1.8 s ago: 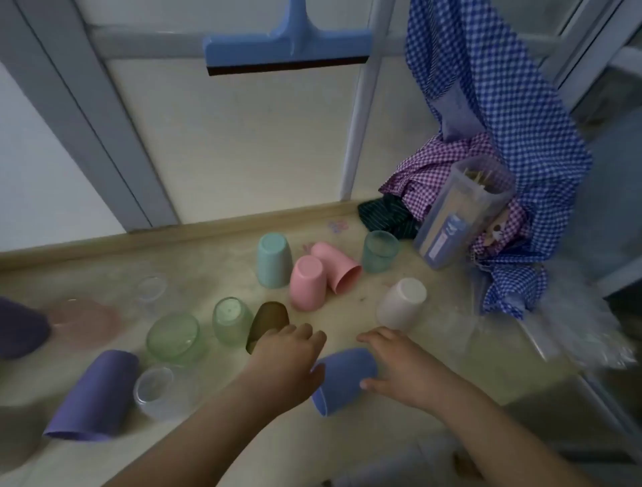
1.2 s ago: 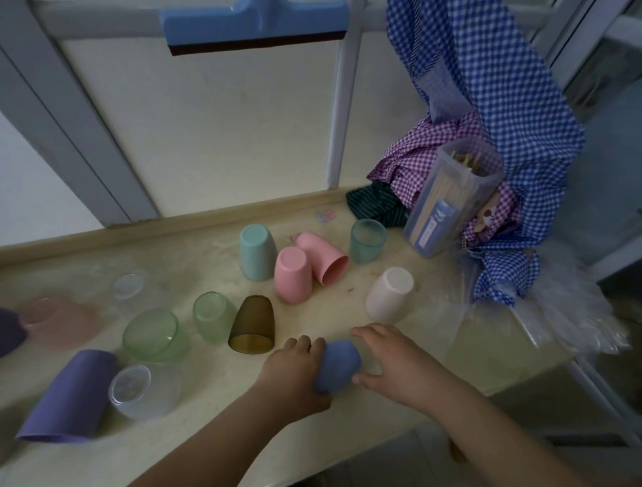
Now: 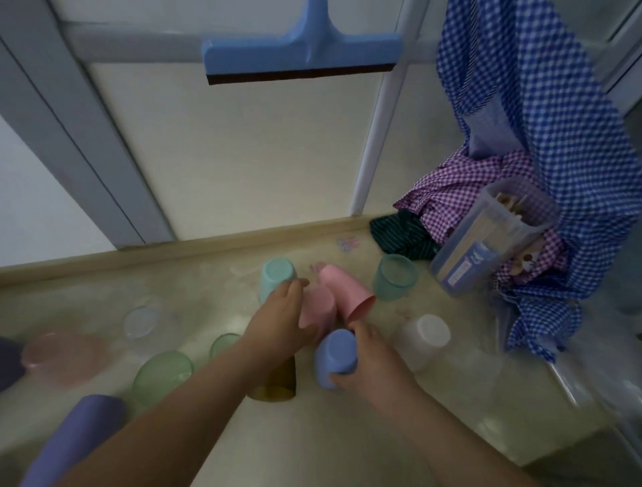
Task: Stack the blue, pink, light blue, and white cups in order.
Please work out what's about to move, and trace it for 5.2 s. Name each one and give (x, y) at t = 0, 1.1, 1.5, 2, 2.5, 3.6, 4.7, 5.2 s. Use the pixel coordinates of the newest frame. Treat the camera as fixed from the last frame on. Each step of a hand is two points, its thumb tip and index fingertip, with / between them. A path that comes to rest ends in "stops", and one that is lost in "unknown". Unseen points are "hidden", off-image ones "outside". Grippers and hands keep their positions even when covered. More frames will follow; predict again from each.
blue plastic cup: (336, 358) (334, 380) stops
opaque pink cup: (317, 311) (348, 346) (339, 363) stops
opaque pink cup: (347, 292) (347, 292) (347, 292) (340, 294) (339, 271) (346, 339) (341, 359) (341, 359)
light blue cup: (277, 277) (277, 277) (277, 277) (277, 277) (284, 280) (289, 294) (347, 339) (347, 339)
left hand: (323, 321)/(308, 275) (371, 361)/(359, 317) (348, 293)/(339, 259) (287, 276)/(276, 249) (292, 289)/(277, 254) (305, 316)/(293, 245) (451, 307)/(442, 256) (436, 325)/(402, 304)
right hand: (327, 376)/(343, 331) (381, 343)/(385, 309) (374, 301)/(374, 272) (319, 293)/(334, 282) (321, 272)/(332, 244) (338, 363)/(351, 301) (454, 359)/(455, 325) (422, 356)/(422, 312)

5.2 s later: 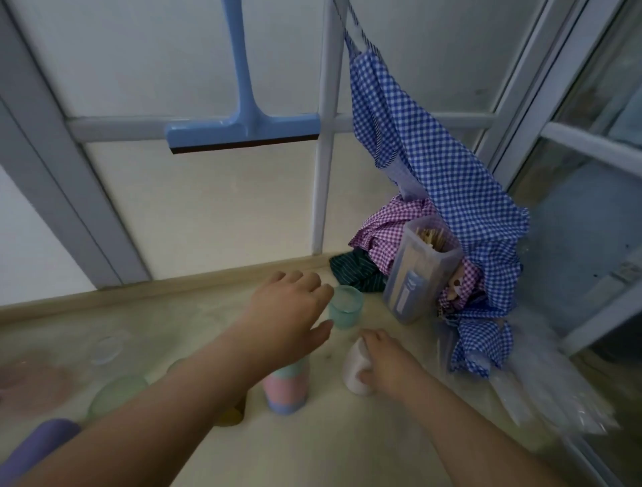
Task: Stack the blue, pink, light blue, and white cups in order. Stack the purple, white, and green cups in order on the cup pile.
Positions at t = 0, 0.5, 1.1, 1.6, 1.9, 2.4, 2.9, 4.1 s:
white plastic cup: (361, 367) (356, 296) (279, 329) stops
purple plastic cup: (40, 446) (40, 446) (40, 446) (40, 446) (40, 446) (40, 446) (23, 481) outside
left hand: (330, 325)/(314, 313) (278, 288)/(265, 276) (234, 296)/(228, 276) (123, 335)/(116, 307) (35, 403)/(19, 387) outside outside outside
right hand: (359, 373)/(362, 333) (350, 306)/(348, 253) (268, 341)/(269, 291) (161, 339)/(167, 307) (140, 381)/(142, 354) outside/(15, 381) outside/(42, 429) outside

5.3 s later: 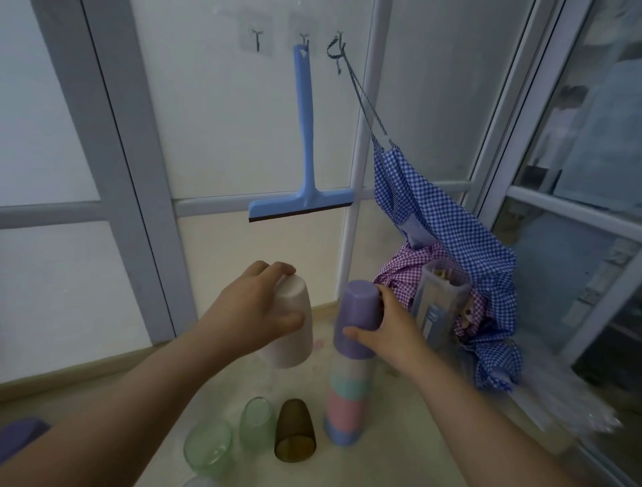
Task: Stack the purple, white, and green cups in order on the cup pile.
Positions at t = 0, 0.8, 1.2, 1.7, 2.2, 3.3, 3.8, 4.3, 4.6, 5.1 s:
purple plastic cup: (358, 319) (356, 342) stops
white plastic cup: (288, 323) (367, 298) (356, 310) stops
purple plastic cup: (22, 436) (22, 436) (22, 436) (22, 436) (5, 460) (141, 375) (339, 235) (359, 268) (359, 269) (325, 276)
opaque green cup: outside outside outside outside outside (108, 386) (255, 317) (270, 315) (260, 315) (223, 312)
left hand: (305, 309)/(299, 262) (395, 284)/(382, 244) (297, 292)/(286, 270) outside outside (106, 383)/(107, 325) (273, 314)/(268, 261) (292, 308)/(283, 258) (281, 307)/(274, 257) (238, 305)/(232, 253)
right hand: (344, 327)/(368, 282) (404, 339)/(406, 318) (301, 359)/(301, 331) (76, 444)/(80, 413) outside/(10, 411) (139, 379)/(155, 316) (335, 237)/(356, 180) (351, 265)/(369, 226) (350, 265)/(379, 217) (233, 362)/(248, 301)

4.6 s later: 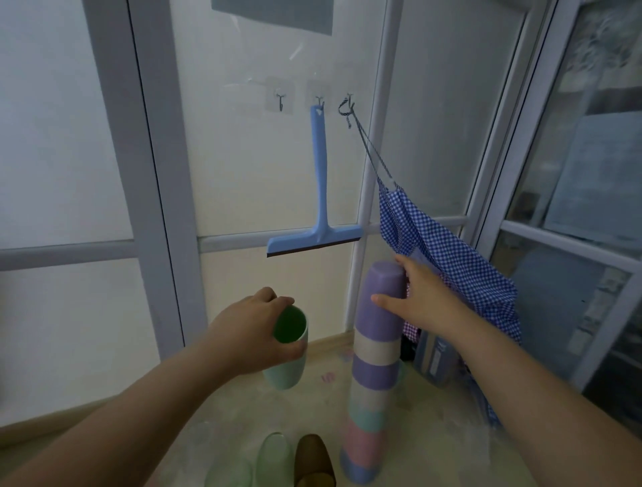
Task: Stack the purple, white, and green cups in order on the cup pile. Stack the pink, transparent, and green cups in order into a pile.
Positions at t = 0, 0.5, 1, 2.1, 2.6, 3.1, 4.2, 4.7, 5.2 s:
opaque green cup: (287, 345) (261, 342) (255, 328) (389, 275) (400, 274) stops
clear plastic cup: hidden hidden hidden hidden hidden (184, 451) (168, 440) (111, 471) (107, 475)
left hand: (311, 337)/(300, 291) (274, 336)/(265, 287) (223, 337)/(214, 293) (308, 321)/(306, 296) (249, 368)/(245, 345) outside/(118, 476) outside outside outside
right hand: (370, 297)/(393, 252) (265, 392)/(274, 333) (261, 344)/(267, 316) (376, 258)/(392, 229) (294, 312)/(299, 277) (206, 469)/(205, 434) (160, 447)/(171, 406) outside/(107, 442) (72, 484)/(85, 434)

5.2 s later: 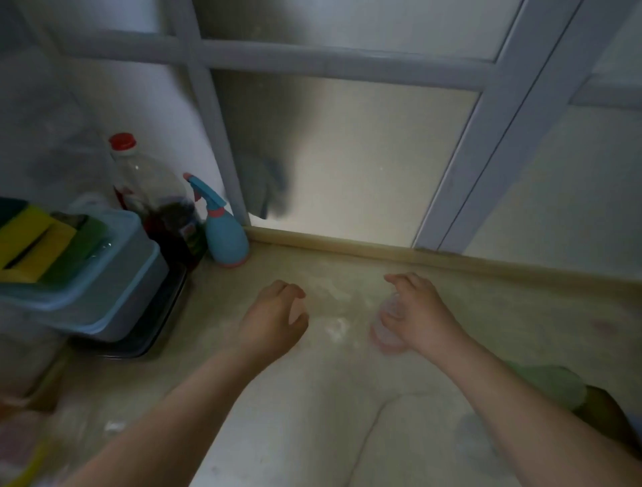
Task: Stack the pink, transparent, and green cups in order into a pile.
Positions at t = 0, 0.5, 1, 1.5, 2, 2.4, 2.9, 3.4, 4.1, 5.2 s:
translucent pink cup: (296, 309) (292, 310) (352, 282) (403, 309) (415, 316) (406, 323) stops
translucent green cup: (558, 390) (558, 390) (558, 390) (554, 390) (551, 390) (548, 390) (559, 382) (554, 344) (411, 297) (412, 308)
clear plastic cup: (481, 444) (481, 444) (481, 444) (481, 444) (481, 444) (481, 444) (491, 442) (470, 405) (361, 324) (428, 284)
left hand: (306, 308)/(304, 288) (289, 311)/(285, 281) (366, 290)/(355, 251) (430, 318)/(419, 276) (449, 319)/(445, 289) (514, 394)/(493, 360) (534, 469)/(500, 402) (504, 436)/(481, 378) (386, 340)/(358, 289) (450, 282)/(431, 238)
right hand: (380, 317)/(383, 277) (335, 325)/(335, 291) (434, 328)/(434, 294) (501, 362)/(501, 331) (506, 381)/(509, 342) (563, 415)/(557, 362) (563, 396)/(571, 353) (562, 363)/(573, 310) (412, 309)/(414, 260) (498, 380)/(496, 327)

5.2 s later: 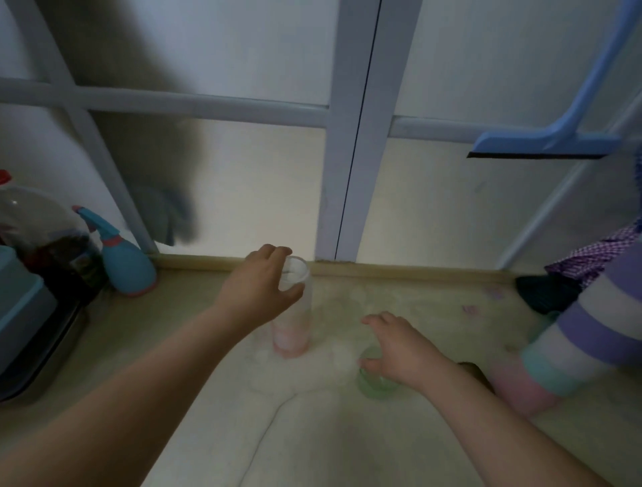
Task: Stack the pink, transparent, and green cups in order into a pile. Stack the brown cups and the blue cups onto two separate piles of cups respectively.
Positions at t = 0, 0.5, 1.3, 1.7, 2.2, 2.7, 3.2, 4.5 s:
translucent green cup: (377, 373) (374, 360) (319, 303) (289, 244) (296, 276) (290, 280) stops
translucent brown cup: (475, 376) (475, 376) (475, 376) (475, 376) (475, 380) (475, 383) (450, 373) (270, 248)
left hand: (304, 280)/(290, 245) (335, 338)/(333, 310) (336, 326)/(326, 271) (304, 249)/(290, 202) (314, 278)/(306, 227) (411, 364)/(408, 340) (391, 371)/(388, 348) (254, 306)/(249, 281)
right hand: (358, 360)/(362, 317) (364, 382)/(365, 332) (360, 303)/(360, 280) (338, 305)/(335, 279) (383, 344)/(380, 318) (461, 396)/(468, 363) (429, 385)/(447, 349) (265, 280)/(291, 213)

